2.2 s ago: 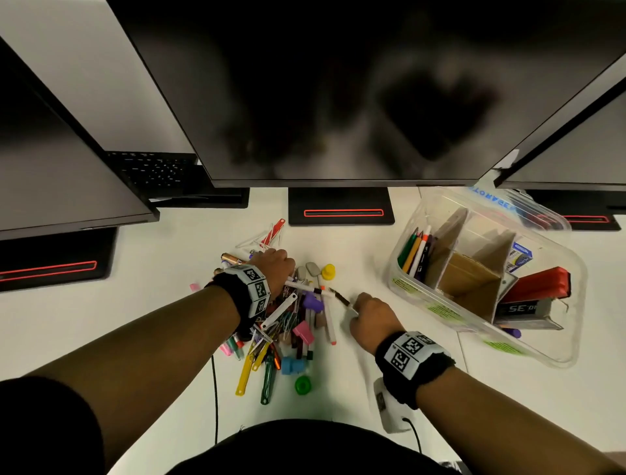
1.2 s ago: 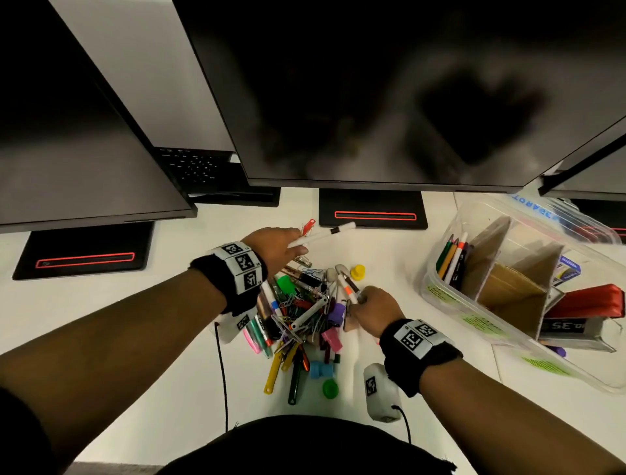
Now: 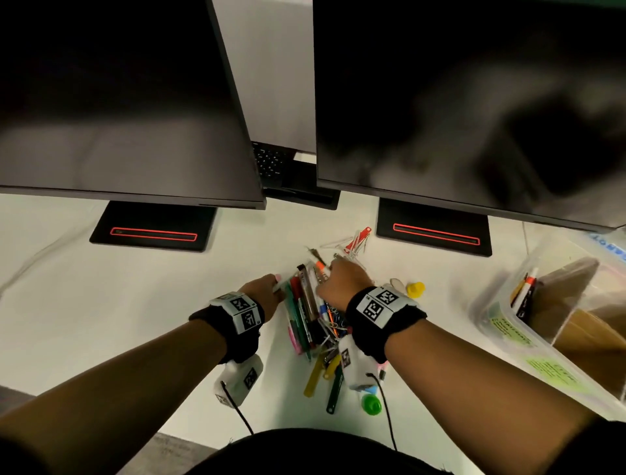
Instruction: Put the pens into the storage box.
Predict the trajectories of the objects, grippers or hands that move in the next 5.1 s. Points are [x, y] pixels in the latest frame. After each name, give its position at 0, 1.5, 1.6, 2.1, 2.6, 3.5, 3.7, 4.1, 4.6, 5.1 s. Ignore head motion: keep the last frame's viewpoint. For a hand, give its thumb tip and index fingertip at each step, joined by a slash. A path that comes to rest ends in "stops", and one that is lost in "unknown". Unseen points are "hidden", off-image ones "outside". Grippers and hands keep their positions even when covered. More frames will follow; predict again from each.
white marker with black band: hidden [315, 270] [322, 266] [337, 252] [392, 250] [555, 245] [565, 259] [572, 266] [522, 287] [522, 287]
bunch of orange and white pens: [321, 264] [335, 260] [342, 255] [397, 261] [485, 247] [539, 298] [565, 303] hidden hidden hidden
bunch of red, teal and pink markers: [296, 313] [301, 270] [308, 264] [321, 260] [362, 275] [501, 289] [512, 295] [535, 300] [538, 295] [538, 295]
left hand: [285, 290]/[275, 285] [298, 281]/[298, 246] [300, 282]/[308, 239] [307, 277]/[321, 238] [371, 270]/[386, 232] [534, 276]/[545, 244] [547, 285]/[555, 266] [558, 279]/[544, 249] [533, 261]/[549, 250] [351, 275]/[368, 271]
right hand: [322, 284]/[326, 282] [344, 282]/[346, 276] [348, 280]/[353, 275] [394, 286]/[401, 279] [458, 247]/[461, 250] [542, 281]/[536, 280] [589, 310]/[581, 302] [562, 350]/[556, 334] [564, 343]/[555, 331] [422, 328]/[407, 313]

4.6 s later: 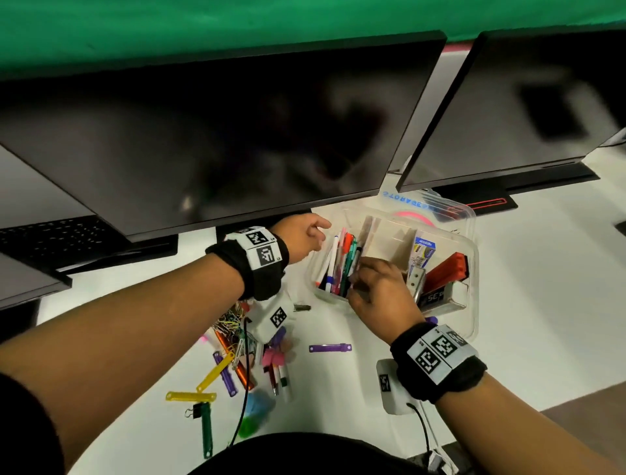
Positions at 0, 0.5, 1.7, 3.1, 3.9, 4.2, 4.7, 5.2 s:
bunch of red and black pens: hidden [272, 376] [269, 368] [260, 320] [265, 306] [246, 324] [260, 319] [249, 291]
green highlighter and orange pen bunch: [219, 312] [219, 312] [219, 312] [219, 312] [240, 329] [233, 333] [219, 330] [193, 305]
pink pencil sharpener: [273, 357] [273, 357] [274, 365] [224, 377] stops
left hand: [315, 238]/[328, 224] [191, 312]/[211, 300] [181, 335]/[196, 323] [192, 339]/[205, 324] [214, 330]/[229, 314] [213, 337]/[223, 320] [207, 340]/[204, 320] [180, 322]/[181, 317]
right hand: [351, 292]/[348, 285] [263, 331]/[253, 323] [294, 361]/[282, 363] [282, 317]/[272, 310] [260, 308]/[252, 301] [248, 338]/[252, 325] [274, 330]/[278, 318] [257, 306]/[267, 305]

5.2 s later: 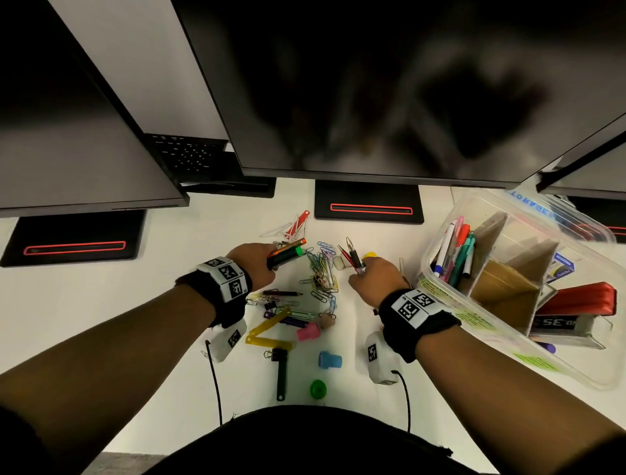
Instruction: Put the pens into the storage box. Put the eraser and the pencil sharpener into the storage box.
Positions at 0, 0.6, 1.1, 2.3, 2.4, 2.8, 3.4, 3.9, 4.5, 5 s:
bunch of red and black pens: [351, 257] [390, 226] [512, 224] [471, 274] [471, 274] hidden hidden hidden hidden hidden
green highlighter and orange pen bunch: [287, 254] [306, 276] [324, 254] [469, 243] [474, 248] stops
pink pencil sharpener: [308, 333] [308, 333] [308, 333] [308, 333] [308, 333] [308, 333] hidden hidden hidden [439, 256]
blue pencil sharpener: [330, 360] [330, 360] [330, 360] [330, 360] [330, 360] [330, 360] [330, 360] [330, 360] [330, 352] [465, 270]
purple pencil sharpener: [352, 390] [352, 390] [352, 390] [352, 390] [352, 390] [352, 390] [352, 390] [352, 390] [351, 380] [498, 286]
left hand: [275, 267]/[275, 262] [291, 285]/[293, 275] [317, 267]/[310, 266] [482, 238]/[464, 208] [470, 238]/[463, 214] [404, 237]/[413, 226] [316, 349]/[329, 331] [309, 337]/[326, 339] [333, 360]/[331, 342] [467, 277]/[466, 266]
right hand: [353, 274]/[360, 275] [378, 238]/[377, 235] [482, 226]/[488, 219] [499, 285]/[486, 276] [499, 287]/[485, 276] [455, 268]/[442, 262] [389, 331]/[374, 327] [385, 369]/[371, 365] [352, 387]/[355, 372] [481, 293]/[497, 296]

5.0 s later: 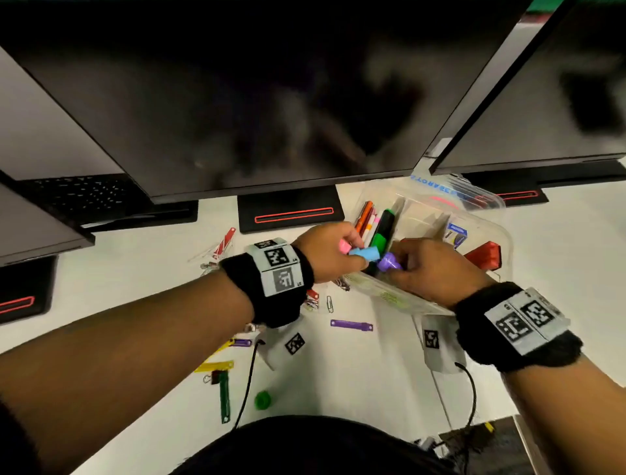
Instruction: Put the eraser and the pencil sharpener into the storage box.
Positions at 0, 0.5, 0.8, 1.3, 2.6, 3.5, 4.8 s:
pink pencil sharpener: [344, 246] [396, 279] hidden hidden hidden hidden hidden
green pencil sharpener: [262, 400] [262, 400] [262, 400] [263, 401] hidden hidden [404, 266]
yellow pencil sharpener: [298, 262] [298, 262] [298, 262] [298, 262] [293, 262] [283, 259] hidden
small grey eraser: [268, 272] [268, 272] [268, 272] [268, 272] hidden [253, 263] hidden
left hand: [366, 260]/[364, 250] [390, 269]/[404, 223] [307, 301]/[317, 294] [246, 419]/[274, 404] [274, 279]/[268, 263] [256, 266]/[252, 250] [406, 280]/[417, 225]
right hand: [381, 271]/[395, 271] [412, 267]/[414, 254] [350, 258]/[344, 256] [280, 327]/[257, 320] [289, 275]/[288, 263] [273, 265]/[279, 250] [408, 273]/[415, 248]

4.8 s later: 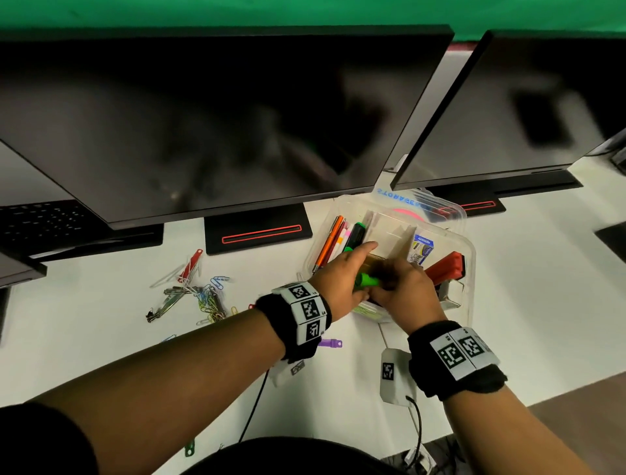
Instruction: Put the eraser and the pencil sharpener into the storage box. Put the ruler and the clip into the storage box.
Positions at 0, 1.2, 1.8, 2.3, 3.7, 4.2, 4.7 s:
red fastener strip: [191, 264] [191, 264] [195, 264] [223, 303] [210, 310] stops
red fastener strip: [254, 307] [254, 307] [254, 306] [244, 324] stops
purple fastener strip: hidden [311, 335] [274, 355] [273, 367] stops
silver metal clip: [298, 296] [298, 296] hidden hidden [266, 324] [293, 242] [376, 251]
long silver metal clip: [167, 303] [175, 293] hidden hidden [188, 284] [252, 246] [358, 234]
left hand: [367, 295]/[375, 241] [168, 310]/[173, 281] [200, 302]/[197, 275] [211, 341]/[219, 308] [188, 283]/[191, 275] [253, 236]/[261, 226] [360, 223]/[358, 218]
right hand: [370, 288]/[377, 263] [323, 333]/[316, 320] [270, 326]/[270, 296] [262, 335]/[253, 320] [263, 320]/[266, 322] [296, 249]/[296, 254] [376, 241]/[384, 247]

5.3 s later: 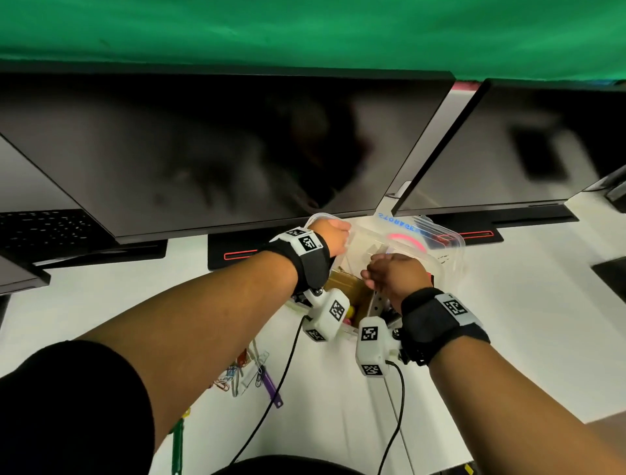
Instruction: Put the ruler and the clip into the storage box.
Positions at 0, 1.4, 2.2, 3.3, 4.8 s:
green fastener strip: [178, 447] [201, 440] hidden [173, 336] hidden
red fastener strip: [208, 327] [208, 327] [211, 318] [184, 331] [172, 324]
red fastener strip: [241, 343] [241, 343] [239, 328] [245, 338] [246, 318]
purple fastener strip: [270, 386] [272, 360] hidden [259, 315] hidden
left hand: [344, 239]/[349, 230] [167, 460]/[178, 439] [214, 322]/[196, 314] [178, 336]/[183, 336] [182, 325]/[183, 320]
right hand: [372, 265]/[370, 260] [271, 357]/[284, 349] [230, 332]/[249, 327] [248, 316]/[254, 329] [247, 324]/[240, 313]

